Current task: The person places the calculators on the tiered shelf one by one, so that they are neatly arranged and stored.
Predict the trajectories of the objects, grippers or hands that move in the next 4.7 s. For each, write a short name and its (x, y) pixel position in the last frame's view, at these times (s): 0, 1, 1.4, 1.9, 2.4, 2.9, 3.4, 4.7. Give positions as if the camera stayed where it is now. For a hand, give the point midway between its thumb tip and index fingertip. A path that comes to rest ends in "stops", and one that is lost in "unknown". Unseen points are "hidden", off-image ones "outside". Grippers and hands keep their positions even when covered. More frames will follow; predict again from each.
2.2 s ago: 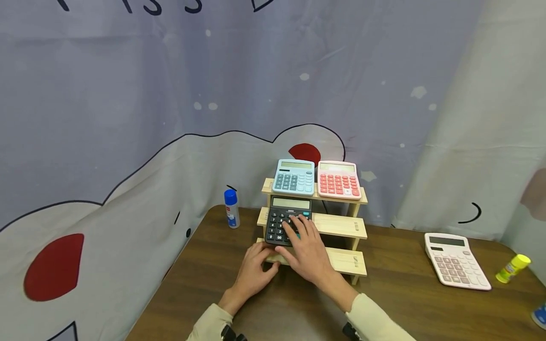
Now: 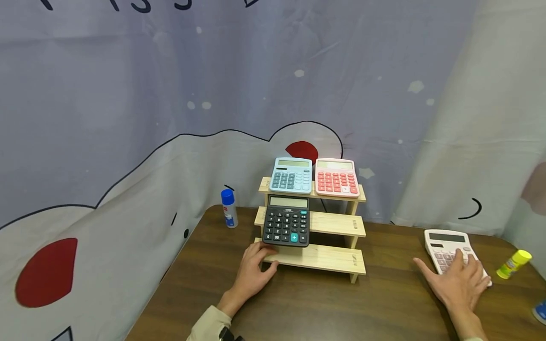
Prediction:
pale pink-white calculator: (456, 257) (456, 257) (455, 255) (452, 254) (438, 256) (416, 250) (399, 246) (351, 235)
right hand: (431, 254) (437, 251) (441, 252) (439, 254) (427, 257) (406, 253) (390, 251) (342, 244)

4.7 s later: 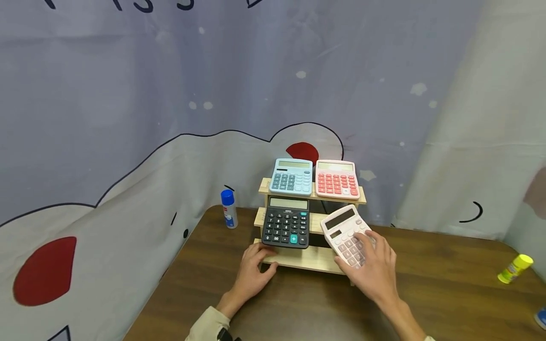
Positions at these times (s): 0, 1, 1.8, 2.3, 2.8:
pale pink-white calculator: (351, 237) (340, 233) (338, 231) (337, 230) hidden
right hand: (341, 246) (332, 244) stops

